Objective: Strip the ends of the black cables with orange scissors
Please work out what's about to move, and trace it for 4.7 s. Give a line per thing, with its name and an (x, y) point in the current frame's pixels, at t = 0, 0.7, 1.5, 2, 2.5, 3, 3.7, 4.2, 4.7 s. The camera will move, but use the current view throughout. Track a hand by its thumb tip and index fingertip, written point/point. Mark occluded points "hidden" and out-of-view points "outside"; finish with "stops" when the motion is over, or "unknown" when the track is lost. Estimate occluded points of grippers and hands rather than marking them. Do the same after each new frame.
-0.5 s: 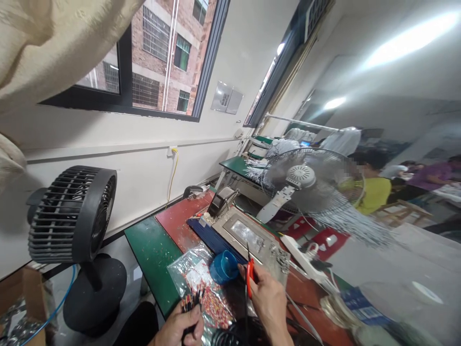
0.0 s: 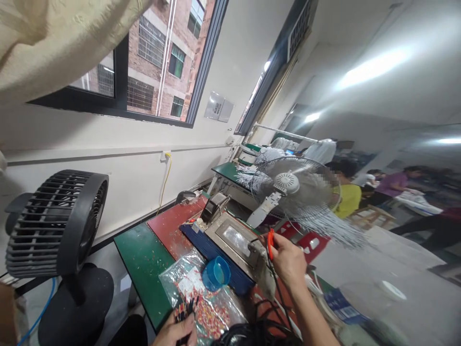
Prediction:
orange-handled scissors: (271, 242) (259, 244) (259, 244) (260, 244) (256, 246) (266, 252) (238, 287) (245, 303) (254, 325)
bundle of black cables: (184, 317) (185, 315) (184, 315) (184, 313) (185, 314) (184, 316) (183, 321) (182, 328) (177, 329)
single black cable: (277, 284) (266, 281) (265, 282) (265, 281) (262, 283) (264, 285) (232, 316) hidden hidden
left hand: (192, 312)/(191, 344) (194, 313)/(191, 345) (194, 313)/(191, 344) (195, 314)/(191, 345) (194, 315)/(192, 345) (193, 313)/(191, 343) (191, 309)/(193, 337) (195, 316)/(192, 320) (197, 320)/(191, 319)
right hand: (264, 235)/(264, 242) (254, 240)/(254, 246) (254, 241)/(254, 246) (255, 242)/(255, 246) (253, 244)/(252, 250) (256, 247)/(256, 254) (233, 279)/(234, 291) unknown

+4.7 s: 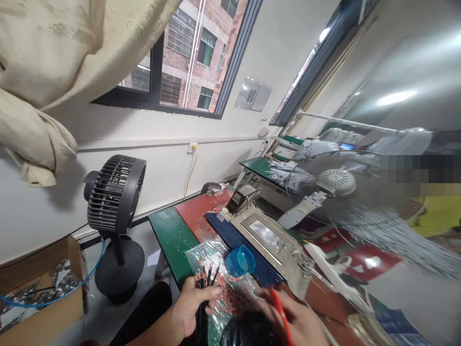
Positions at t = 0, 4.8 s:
orange-handled scissors: (279, 308) (228, 294)
left hand: (221, 289)/(215, 289) (237, 294)/(226, 297)
right hand: (249, 303)/(248, 296) (220, 295)/(232, 308)

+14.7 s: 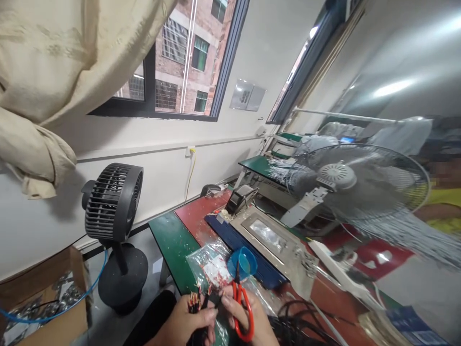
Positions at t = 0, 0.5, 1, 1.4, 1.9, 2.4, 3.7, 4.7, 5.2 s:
orange-handled scissors: (241, 302) (252, 301) (250, 305) (249, 304) hidden hidden (246, 315) (242, 317) (242, 308)
bundle of black cables: (197, 311) (208, 307) (202, 304) (209, 304) (196, 289) (199, 292) (208, 307) (209, 311) (206, 307)
single black cable: (216, 300) (229, 312) (224, 307) (228, 302) (209, 283) (214, 295) (229, 314) (228, 320) (227, 309)
left hand: (219, 309)/(215, 327) (230, 308)/(230, 316) (223, 295)/(224, 300) (229, 299)/(226, 316) (212, 279)/(212, 284) (217, 285)/(213, 293) (229, 307)/(227, 326) (232, 315)/(227, 334) (226, 303)/(224, 318)
right hand: (223, 299)/(221, 301) (233, 300)/(236, 316) (231, 303)/(232, 309) (232, 299)/(233, 310) unknown

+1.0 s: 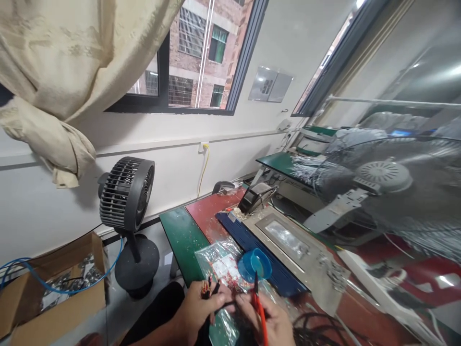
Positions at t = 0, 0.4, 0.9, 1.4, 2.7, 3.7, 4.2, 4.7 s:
orange-handled scissors: (259, 307) (258, 305) hidden hidden (253, 316) (249, 316) (249, 308) (250, 306)
bundle of black cables: (207, 297) (214, 298) (201, 282) (204, 285) (212, 301) (213, 306) (210, 300) (211, 299)
single black cable: (229, 304) (234, 299) (215, 278) (219, 291) (235, 312) (233, 317) (232, 306) (232, 305)
left hand: (229, 292)/(230, 297) (236, 297)/(231, 313) (218, 274)/(218, 279) (223, 281)/(219, 289) (234, 305)/(231, 323) (236, 314)/(231, 331) (231, 300)/(229, 314) (231, 299)/(230, 313)

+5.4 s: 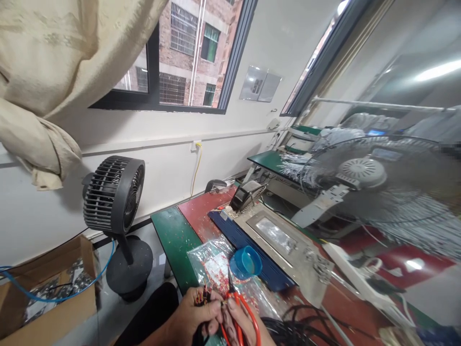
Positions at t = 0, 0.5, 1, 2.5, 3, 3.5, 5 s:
orange-handled scissors: (236, 307) (239, 301) (241, 300) (239, 302) (259, 303) (284, 303) (312, 253)
bundle of black cables: (202, 302) (203, 301) (202, 301) (201, 301) (192, 296) (184, 294) (182, 294)
single black cable: (222, 307) (224, 305) (225, 304) (223, 303) (206, 312) (272, 311) (306, 291)
left hand: (221, 302)/(221, 318) (222, 301)/(221, 320) (223, 299)/(221, 311) (222, 298)/(221, 306) (205, 281)/(208, 297) (196, 279)/(203, 292) (196, 285)/(202, 304)

